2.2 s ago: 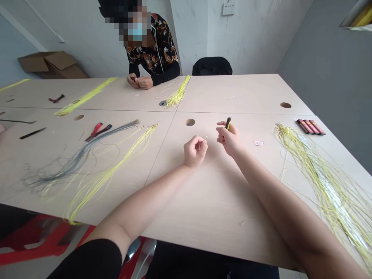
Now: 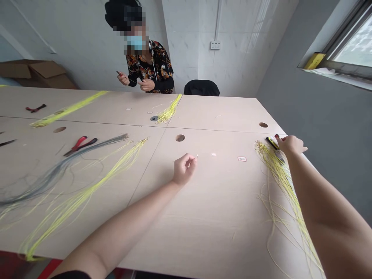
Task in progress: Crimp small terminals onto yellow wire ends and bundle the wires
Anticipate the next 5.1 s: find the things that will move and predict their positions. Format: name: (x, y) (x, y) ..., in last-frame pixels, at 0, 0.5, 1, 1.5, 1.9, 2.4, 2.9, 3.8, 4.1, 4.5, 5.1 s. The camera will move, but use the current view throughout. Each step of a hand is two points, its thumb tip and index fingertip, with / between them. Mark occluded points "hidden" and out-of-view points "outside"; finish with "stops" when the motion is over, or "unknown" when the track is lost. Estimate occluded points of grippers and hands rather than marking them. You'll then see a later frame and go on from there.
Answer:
red-orange lighter with black ends: (278, 139) (246, 142) (212, 160) (207, 164) (207, 158) (209, 162) (213, 161) (209, 166) (210, 166) (210, 166) (208, 163)
right hand: (276, 137)/(280, 143) (238, 142)/(239, 139) (209, 155)/(209, 158) (201, 167)/(205, 170) (206, 157)/(204, 152) (202, 163)/(202, 163) (203, 161)/(203, 160) (201, 161)/(202, 165) (201, 161)/(203, 165) (202, 160)/(204, 164) (202, 163)/(207, 168)

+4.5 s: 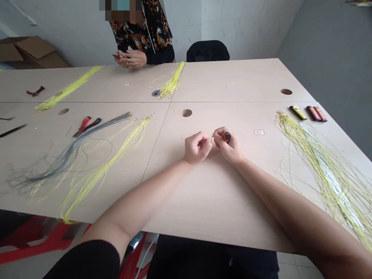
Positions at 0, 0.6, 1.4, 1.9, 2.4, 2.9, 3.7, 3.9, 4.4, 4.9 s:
red-orange lighter with black ends: (226, 138) (222, 136) (219, 143) (217, 143) (216, 144) (215, 143) stops
right hand: (214, 133)/(216, 138) (213, 137)/(219, 143) (214, 138)/(219, 151) (212, 135)/(217, 150) (211, 139)/(215, 152) (210, 138)/(216, 149) stops

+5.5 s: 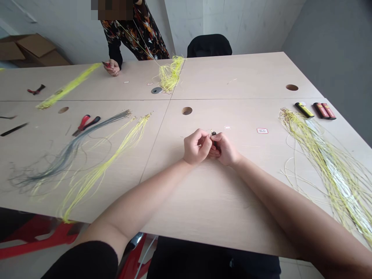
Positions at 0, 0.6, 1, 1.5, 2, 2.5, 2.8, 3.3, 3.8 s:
red-orange lighter with black ends: (214, 141) (230, 131) (232, 133) (232, 132) (232, 132) (232, 133) (230, 133) (228, 134) (231, 133)
right hand: (209, 137)/(216, 146) (218, 132)/(223, 137) (220, 134)/(216, 133) (218, 133)/(216, 135) (218, 133)/(216, 134) (216, 134)/(217, 136) (215, 131)/(215, 135) (212, 131)/(213, 136) (215, 129)/(215, 134)

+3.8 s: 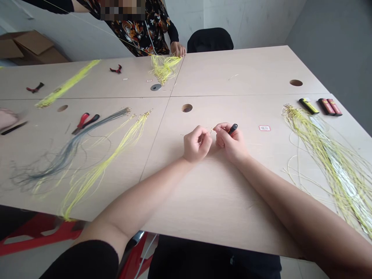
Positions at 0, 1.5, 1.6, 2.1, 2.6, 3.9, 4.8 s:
short yellow wire piece with terminal: (212, 130) (214, 134) (220, 140) (231, 158) (231, 158) (202, 146) (193, 164)
left hand: (210, 133)/(206, 140) (213, 137)/(215, 137) (216, 143)/(219, 142) (227, 158)/(230, 157) (226, 157)/(230, 159) (203, 149)/(200, 154) (191, 166)/(190, 165)
right hand: (216, 127)/(216, 132) (221, 128)/(220, 128) (220, 130)/(218, 129) (217, 130)/(216, 131) (216, 131)/(216, 132) (215, 133)/(214, 134) (213, 135)/(211, 136)

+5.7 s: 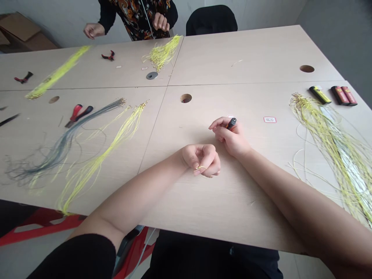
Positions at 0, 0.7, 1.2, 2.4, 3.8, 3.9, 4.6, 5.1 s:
red-orange lighter with black ends: (231, 125) (241, 119) (239, 121) (238, 122) (234, 123) (234, 123) (231, 121) (229, 124)
short yellow wire piece with terminal: (200, 167) (215, 122) (216, 123) (215, 122) (215, 125) (215, 125) (212, 123) (211, 122)
left hand: (198, 166)/(197, 165) (218, 124)/(213, 132) (221, 126)/(213, 135) (215, 126)/(210, 134) (216, 126)/(209, 134) (216, 126)/(209, 134) (213, 124)/(207, 133) (211, 123)/(206, 133)
right hand: (213, 129)/(211, 130) (220, 116)/(218, 120) (217, 120)/(217, 123) (218, 119)/(217, 123) (217, 123)/(218, 127) (217, 123)/(218, 127) (215, 125)/(218, 127) (210, 129)/(217, 133)

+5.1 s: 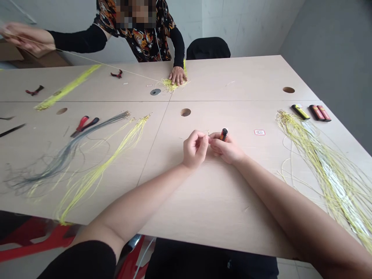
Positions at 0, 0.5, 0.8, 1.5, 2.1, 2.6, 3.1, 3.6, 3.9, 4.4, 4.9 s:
red-orange lighter with black ends: (223, 136) (223, 137) (223, 138) (224, 137) (220, 139) (221, 142) (218, 145) (217, 143) stops
right hand: (207, 140)/(213, 144) (207, 139)/(216, 144) (207, 139)/(217, 146) (211, 138)/(213, 146) (205, 145)/(205, 140) (213, 137)/(219, 150) (207, 143)/(219, 154) (207, 138)/(218, 153) (211, 139)/(217, 152) (211, 137)/(217, 148) (211, 138)/(217, 147)

